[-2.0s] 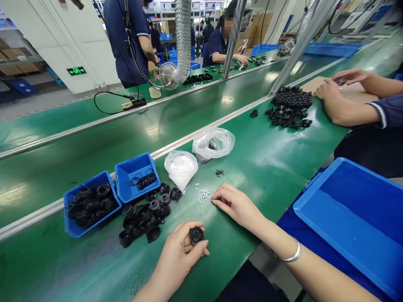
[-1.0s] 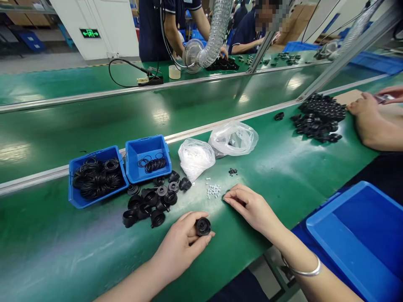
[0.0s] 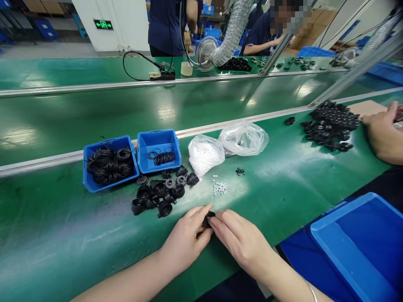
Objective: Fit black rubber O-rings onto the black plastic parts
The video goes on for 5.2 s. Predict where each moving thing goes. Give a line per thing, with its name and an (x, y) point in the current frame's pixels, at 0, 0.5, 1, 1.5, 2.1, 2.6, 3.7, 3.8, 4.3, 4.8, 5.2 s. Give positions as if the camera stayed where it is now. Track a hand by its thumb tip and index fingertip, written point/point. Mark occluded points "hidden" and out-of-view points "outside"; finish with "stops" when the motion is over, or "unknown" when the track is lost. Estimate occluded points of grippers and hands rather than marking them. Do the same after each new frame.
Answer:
black round plastic part: (209, 219) (205, 218) (205, 219) (207, 219) (208, 217) (211, 217) (211, 227) (208, 227) (272, 167) (301, 142) (301, 142)
black round plastic part: (192, 179) (192, 179) (192, 179) (192, 179) (192, 179) (192, 179) (192, 179) (192, 179) (192, 179) (202, 188) (214, 225)
left hand: (208, 229)/(215, 206) (213, 226)/(215, 205) (215, 226)/(215, 204) (214, 228)/(216, 206) (211, 227)/(213, 204) (208, 226)/(212, 204) (212, 220)/(217, 208) (211, 221)/(216, 209) (201, 194)/(200, 178) (206, 196)/(204, 193) (227, 231)/(221, 221)
right hand: (217, 228)/(212, 228) (242, 190)/(236, 190) (249, 175)/(245, 177) (243, 181)/(246, 186) (215, 216)/(211, 217) (219, 230)/(208, 216) (216, 233)/(209, 212) (212, 232)/(207, 215) (277, 179)/(292, 167) (224, 175)/(224, 179) (220, 176)/(220, 179)

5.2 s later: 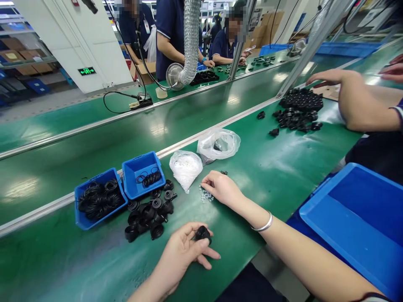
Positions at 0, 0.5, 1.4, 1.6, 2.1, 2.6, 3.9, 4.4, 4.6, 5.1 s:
black round plastic part: (202, 235) (193, 224) (194, 226) (195, 229) (196, 230) (199, 228) (196, 225) stops
left hand: (210, 238)/(208, 229) (188, 219)/(205, 226) (199, 234)/(199, 218) (195, 237)/(199, 217) (194, 238)/(199, 218) (201, 234)/(201, 218) (200, 235)/(201, 216) (200, 233)/(200, 215) stops
right hand: (204, 184)/(205, 187) (204, 184)/(205, 188) (205, 226)/(200, 228) (203, 229)/(199, 231) (202, 235)/(198, 234) (214, 208)/(208, 207) (203, 226)/(196, 226) (210, 237)/(194, 221) stops

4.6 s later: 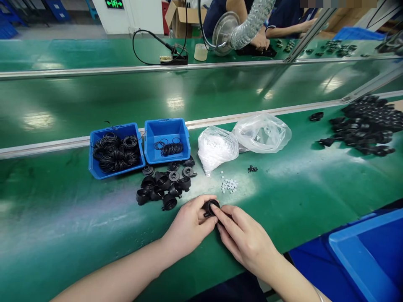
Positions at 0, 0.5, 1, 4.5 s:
left hand: (216, 219)/(219, 201) (216, 221)/(220, 202) (214, 220)/(219, 202) (203, 205)/(213, 186)
right hand: (223, 227)/(213, 206) (223, 229)/(214, 207) (224, 230)/(212, 207) (294, 169)/(293, 162)

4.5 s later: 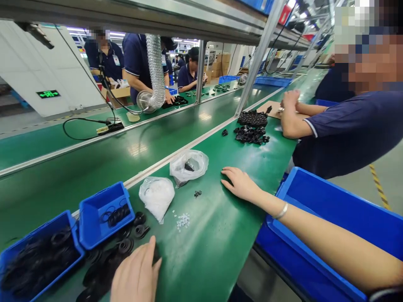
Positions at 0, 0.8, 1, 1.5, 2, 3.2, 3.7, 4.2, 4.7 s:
black round plastic part: (155, 251) (162, 270) (163, 268) (158, 270) (164, 279) (168, 270) (169, 273) (170, 265) (170, 265)
left hand: (156, 265)/(155, 240) (155, 260)/(169, 255) (158, 261)/(169, 254) (161, 267)/(167, 255) (176, 282)/(177, 268) (174, 280)/(175, 253) (172, 283)/(175, 252) (175, 275)/(175, 252) (175, 274)/(175, 251)
right hand: (223, 180)/(221, 175) (176, 209)/(177, 211) (177, 208)/(176, 210) (176, 209)/(177, 212) (177, 209)/(179, 211) (176, 272)/(169, 278) (175, 274)/(173, 278) (199, 208)/(199, 211) (196, 200)/(196, 203)

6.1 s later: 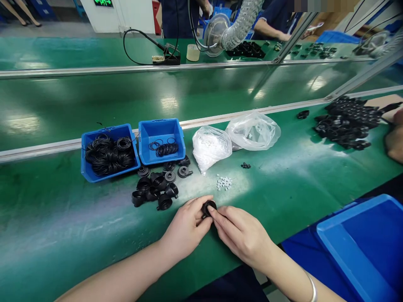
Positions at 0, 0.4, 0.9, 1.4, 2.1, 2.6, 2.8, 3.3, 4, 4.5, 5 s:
black round plastic part: (209, 208) (209, 209) (212, 223) (297, 157) hidden hidden hidden hidden hidden hidden hidden
black round plastic part: (184, 172) (184, 172) (184, 172) (188, 178) (195, 186) (200, 193) (202, 204) (216, 216) (216, 218) (211, 213) (211, 212)
left hand: (212, 218)/(214, 199) (216, 220)/(217, 199) (210, 220)/(220, 208) (188, 186)/(191, 171) (195, 190)/(195, 181) (197, 195)/(202, 184) (196, 206)/(197, 203) (229, 230)/(227, 213) (231, 228)/(229, 216) (216, 224)/(219, 204) (214, 223)/(221, 204)
right hand: (219, 224)/(208, 211) (229, 220)/(220, 199) (213, 227)/(204, 212) (292, 165)/(305, 159) (229, 176)/(226, 177) (221, 172)/(224, 175) (224, 174)/(227, 179) (236, 172)/(238, 176) (245, 181)/(243, 184) (223, 221)/(215, 219) (220, 221)/(211, 217)

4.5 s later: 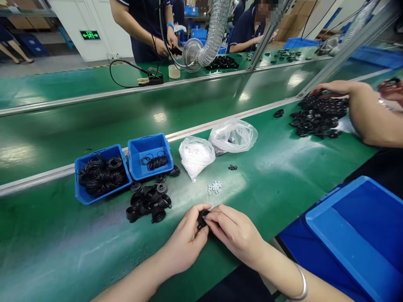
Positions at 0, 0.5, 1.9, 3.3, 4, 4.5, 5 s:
black round plastic part: (203, 218) (203, 218) (207, 215) (203, 215) (210, 231) (267, 163) hidden
left hand: (207, 228)/(210, 209) (206, 227)/(211, 208) (212, 221)/(213, 208) (211, 224)/(213, 208) (211, 226)/(213, 211) (171, 219)/(170, 203) (166, 227)/(176, 210)
right hand: (213, 224)/(205, 223) (210, 224)/(202, 222) (222, 213)/(216, 211) (218, 232)/(204, 214) (213, 235)/(201, 218) (264, 167)/(263, 164) (251, 182)/(248, 176)

